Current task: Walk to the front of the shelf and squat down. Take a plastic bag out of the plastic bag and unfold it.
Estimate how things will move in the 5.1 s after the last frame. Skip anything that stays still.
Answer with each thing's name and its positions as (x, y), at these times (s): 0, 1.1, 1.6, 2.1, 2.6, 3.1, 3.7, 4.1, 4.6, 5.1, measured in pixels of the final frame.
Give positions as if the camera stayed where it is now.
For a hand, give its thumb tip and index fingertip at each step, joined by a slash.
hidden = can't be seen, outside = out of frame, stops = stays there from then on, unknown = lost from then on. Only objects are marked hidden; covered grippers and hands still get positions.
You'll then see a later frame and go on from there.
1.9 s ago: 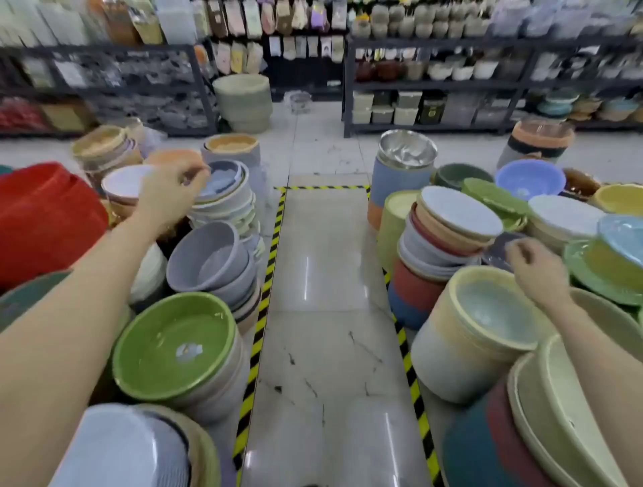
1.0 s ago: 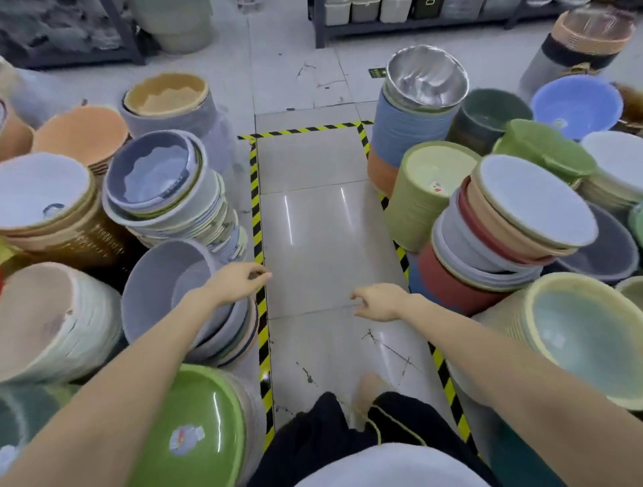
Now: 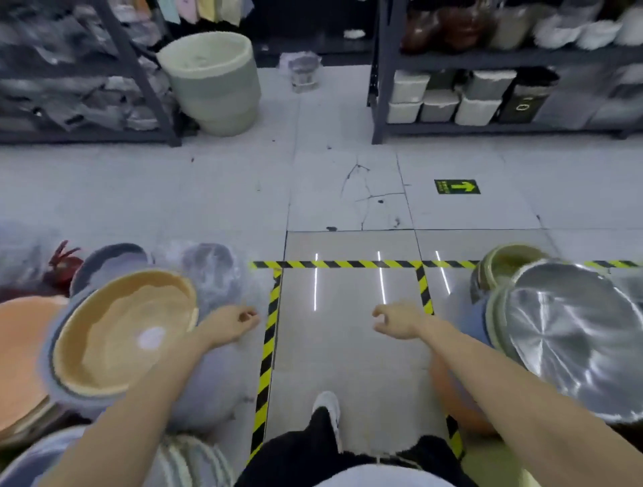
left hand: (258, 316)/(254, 320) (280, 57)/(279, 65) (285, 17)/(285, 24) outside outside outside outside (283, 19)/(284, 21) (294, 49)/(294, 52) (297, 53)/(294, 55)
right hand: (374, 322)/(374, 311) (332, 78)/(334, 83) (326, 41)/(328, 46) (308, 7)/(309, 11) outside outside outside (304, 22)/(305, 25) (303, 50)/(305, 53) (300, 56)/(302, 58)

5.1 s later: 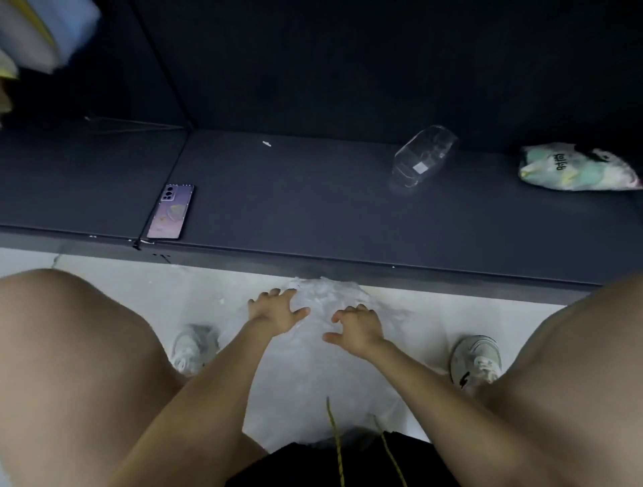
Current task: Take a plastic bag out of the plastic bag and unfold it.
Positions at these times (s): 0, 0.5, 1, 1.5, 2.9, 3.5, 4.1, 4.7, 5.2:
small clear plastic bag: hidden (334, 299) (374, 254) (351, 238) (311, 185) (301, 201) (330, 179) (353, 196) (327, 205)
left hand: (307, 306)/(293, 287) (307, 296)/(304, 299) (364, 240)/(365, 216) (336, 178)/(332, 202) (304, 169)/(292, 169) (302, 200)/(287, 194) (310, 162)/(311, 158) (343, 205)/(336, 203) (279, 191)/(273, 197)
right hand: (323, 330)/(333, 315) (360, 293)/(362, 298) (379, 198)/(377, 208) (359, 202)/(367, 168) (314, 138)/(326, 125) (315, 160)/(316, 167) (360, 135)/(352, 141) (365, 143)/(362, 147) (392, 165)/(386, 175)

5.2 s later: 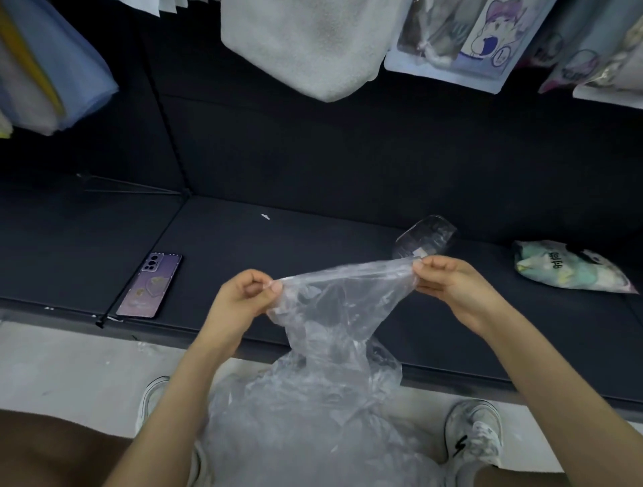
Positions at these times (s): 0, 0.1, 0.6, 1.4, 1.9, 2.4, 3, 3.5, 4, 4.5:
small clear plastic bag: (337, 303) (340, 316) (344, 310) (302, 286) (303, 279) (314, 277) (313, 262) (320, 258) (313, 269) (312, 280)
left hand: (284, 285)/(276, 291) (282, 292)/(274, 296) (338, 244)/(345, 246) (245, 225)/(251, 233) (239, 219)/(248, 220) (249, 216)/(257, 220) (271, 215)/(270, 226) (282, 269)/(284, 279) (258, 286)/(261, 287) (269, 303)/(260, 307)
right hand: (409, 265)/(401, 274) (407, 268)/(404, 281) (347, 246)/(338, 248) (395, 282)/(389, 275) (387, 292)/(395, 295) (391, 256)/(383, 272) (375, 219)/(387, 218) (332, 300)/(336, 306) (375, 307)/(374, 297) (378, 310)/(380, 303)

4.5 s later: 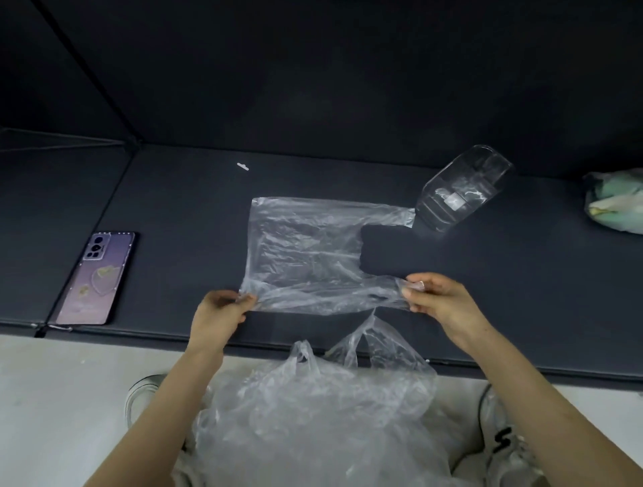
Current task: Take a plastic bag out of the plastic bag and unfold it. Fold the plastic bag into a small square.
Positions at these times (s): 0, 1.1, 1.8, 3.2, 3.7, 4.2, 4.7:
small clear plastic bag: (309, 257) (291, 267) (284, 271) (296, 276) (298, 269) (298, 269) (308, 273)
left hand: (254, 293)/(244, 296) (260, 231)/(266, 232) (268, 213)/(269, 200) (233, 261)/(236, 282) (261, 261)/(260, 244) (277, 266)/(264, 242) (277, 270)/(265, 243)
right hand: (401, 293)/(403, 281) (315, 223)/(326, 202) (307, 254)/(319, 231) (297, 241)/(295, 249) (307, 235)/(302, 241) (297, 246)/(298, 231) (372, 258)/(388, 243)

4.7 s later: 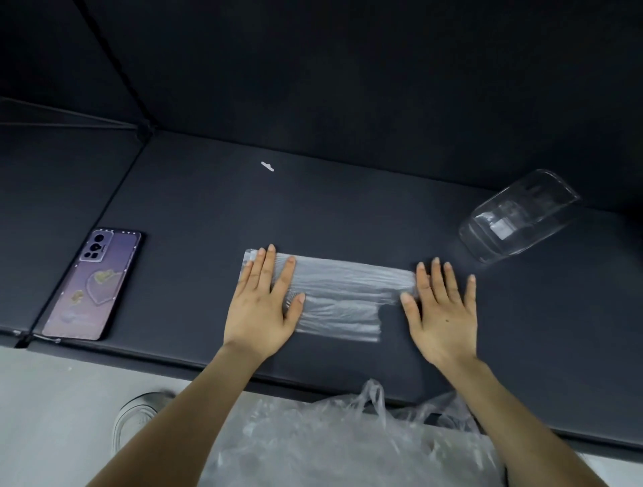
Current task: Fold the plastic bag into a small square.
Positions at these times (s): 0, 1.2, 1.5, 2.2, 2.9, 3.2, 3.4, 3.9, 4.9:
small clear plastic bag: (334, 296) (349, 316) (349, 319) (351, 315) (352, 317) (357, 317) (351, 318) (354, 318) (364, 281)
left hand: (300, 291)/(287, 257) (291, 346)/(286, 327) (280, 295)/(272, 309) (321, 311)/(314, 284) (329, 320)/(323, 285) (332, 320)/(323, 283) (331, 323)/(323, 285) (333, 322)/(313, 277) (354, 300)/(359, 301)
right hand: (409, 288)/(425, 269) (374, 335)/(374, 344) (380, 312)/(377, 321) (375, 297)/(370, 306) (379, 315)/(382, 286) (398, 303)/(404, 276) (345, 306)/(348, 277) (389, 316)/(405, 302) (384, 308)/(377, 288)

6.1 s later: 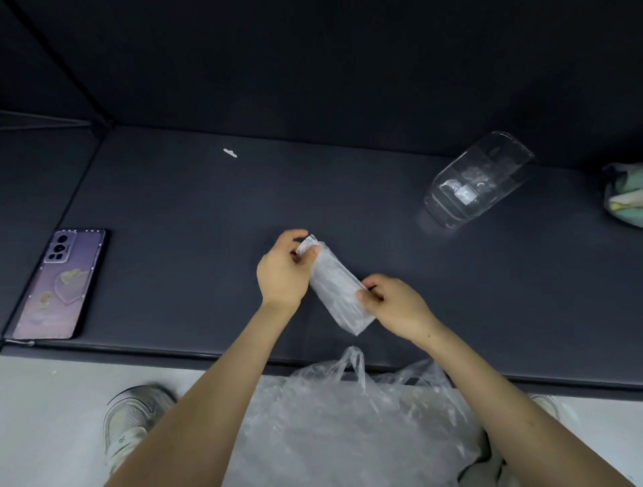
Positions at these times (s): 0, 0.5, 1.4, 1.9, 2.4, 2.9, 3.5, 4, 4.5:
small clear plastic bag: (336, 285) (349, 295) (349, 290) (361, 294) (332, 287) (343, 289) (355, 291) (355, 273) (356, 270)
left hand: (312, 244)/(304, 231) (335, 275)/(336, 252) (341, 281)/(345, 254) (338, 284)/(341, 255) (312, 281)/(320, 254) (314, 280)/(316, 251) (358, 279)/(362, 267) (343, 280)/(347, 269) (341, 271)/(347, 271)
right hand: (357, 288)/(356, 291) (363, 288)/(361, 286) (360, 297)/(364, 271) (389, 299)/(399, 271) (349, 293)/(357, 263) (383, 296)/(389, 307) (400, 262)/(404, 250) (385, 250)/(374, 251) (368, 270)/(365, 254)

